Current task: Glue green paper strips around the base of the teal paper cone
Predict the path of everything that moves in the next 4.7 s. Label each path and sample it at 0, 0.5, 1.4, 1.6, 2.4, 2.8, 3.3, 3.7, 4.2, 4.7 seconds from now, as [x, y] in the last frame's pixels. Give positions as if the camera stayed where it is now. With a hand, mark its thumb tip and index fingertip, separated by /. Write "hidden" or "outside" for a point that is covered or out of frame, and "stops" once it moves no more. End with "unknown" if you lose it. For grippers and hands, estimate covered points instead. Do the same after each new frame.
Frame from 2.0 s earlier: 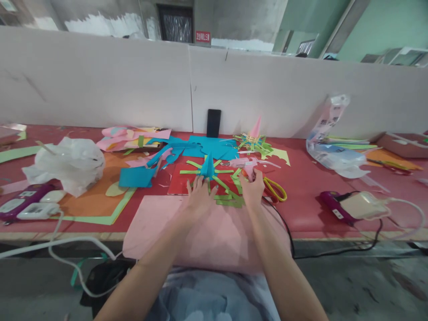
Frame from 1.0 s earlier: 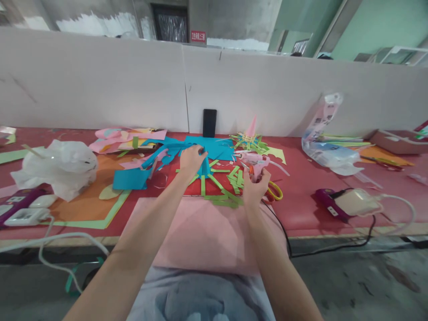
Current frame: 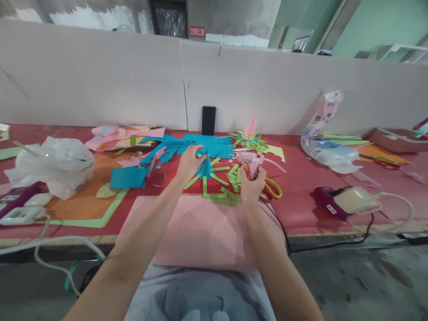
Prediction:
pink hot glue gun: [251, 161] [232, 168] [232, 168] [231, 168] [232, 168] [232, 168] [232, 168] [229, 169] stops
left hand: [205, 156]/[205, 149] [197, 177]/[198, 176] [197, 169]/[198, 176] [197, 171]/[198, 175] [207, 185]/[203, 179] [205, 186]/[203, 178] [205, 186]/[203, 180] [204, 186]/[200, 184] stops
right hand: [243, 168]/[255, 166] [230, 177]/[238, 169] [230, 177]/[237, 169] [230, 177]/[238, 169] [230, 177]/[238, 170] [230, 177]/[238, 170] [230, 177]/[238, 170] [229, 179]/[235, 171] [228, 178]/[232, 172] [228, 177]/[231, 172]

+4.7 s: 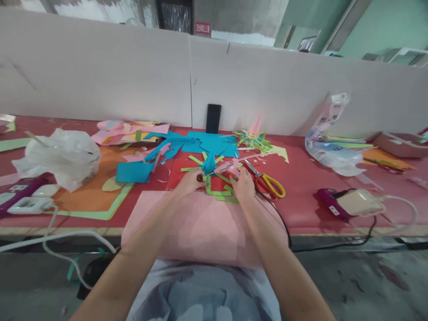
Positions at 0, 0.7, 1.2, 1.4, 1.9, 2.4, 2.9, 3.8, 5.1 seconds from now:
pink hot glue gun: [231, 167] [231, 167] [230, 167] [230, 167] [230, 168] [246, 164] [257, 170] stops
right hand: [232, 175]/[235, 170] [233, 175]/[235, 170] [233, 175]/[235, 170] [232, 175]/[235, 170] [231, 176]/[235, 170] [242, 171]/[251, 166] [251, 169]/[257, 166] [209, 192]/[212, 192] [213, 187]/[211, 185]

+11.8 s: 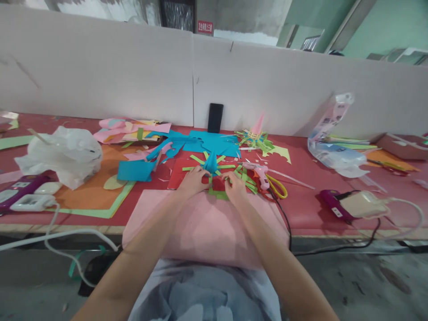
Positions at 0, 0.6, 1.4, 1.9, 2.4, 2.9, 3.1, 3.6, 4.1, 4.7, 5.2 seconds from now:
teal paper cone with green strips: [211, 163] [211, 163] [211, 163] [211, 160] [211, 156] [213, 154] [214, 154] [212, 161] stops
pink hot glue gun: [259, 171] [259, 171] [259, 171] [259, 171] [261, 170] [261, 170] [262, 170] [258, 170] [253, 161] [243, 164] [242, 164]
left hand: [212, 184]/[211, 177] [210, 188]/[211, 178] [207, 157]/[207, 157] [215, 148]/[212, 148] [215, 145]/[216, 143] [215, 142]/[217, 141] [215, 142]/[218, 141] [215, 151]/[216, 145] [205, 165]/[207, 166] [211, 175]/[210, 172] [211, 176]/[210, 172]
right hand: [229, 180]/[223, 181] [247, 171]/[243, 169] [220, 178]/[221, 180] [251, 166]/[249, 169] [261, 168]/[257, 170] [262, 171]/[266, 172] [259, 171]/[265, 172] [254, 176]/[263, 174] [249, 168]/[259, 165] [240, 172]/[248, 168] [239, 173]/[248, 168]

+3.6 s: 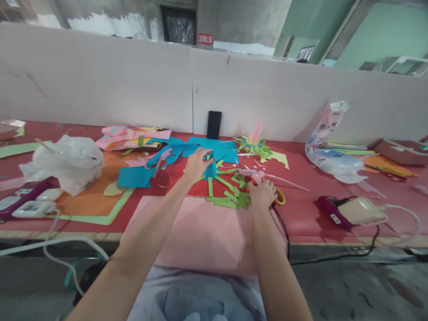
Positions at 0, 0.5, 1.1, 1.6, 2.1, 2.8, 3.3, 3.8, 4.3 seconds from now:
pink hot glue gun: [255, 176] [250, 167] [240, 170] [240, 170] [237, 171] [232, 172] stops
left hand: [213, 158]/[214, 152] [203, 172]/[205, 173] [209, 181]/[208, 178] [209, 182]/[208, 178] [209, 183]/[210, 182] [207, 186]/[207, 185] stops
right hand: [252, 182]/[260, 180] [246, 174]/[256, 172] [237, 178]/[245, 174] [237, 179]/[245, 174] [235, 180]/[243, 175] [232, 182]/[236, 176] stops

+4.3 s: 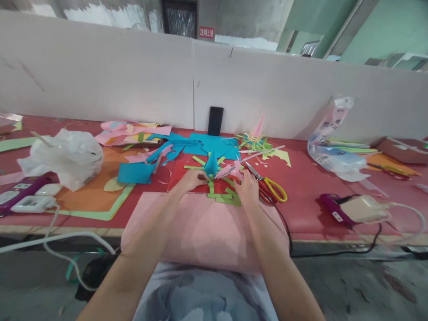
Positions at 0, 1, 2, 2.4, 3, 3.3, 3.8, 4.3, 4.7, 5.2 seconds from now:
pink hot glue gun: [232, 169] [256, 168] [259, 176] stops
right hand: [236, 180]/[238, 173] [252, 174]/[260, 172] [218, 184]/[219, 185] [216, 188]/[216, 189] [218, 185]/[217, 186] [214, 188]/[215, 189] [213, 189]/[214, 190] stops

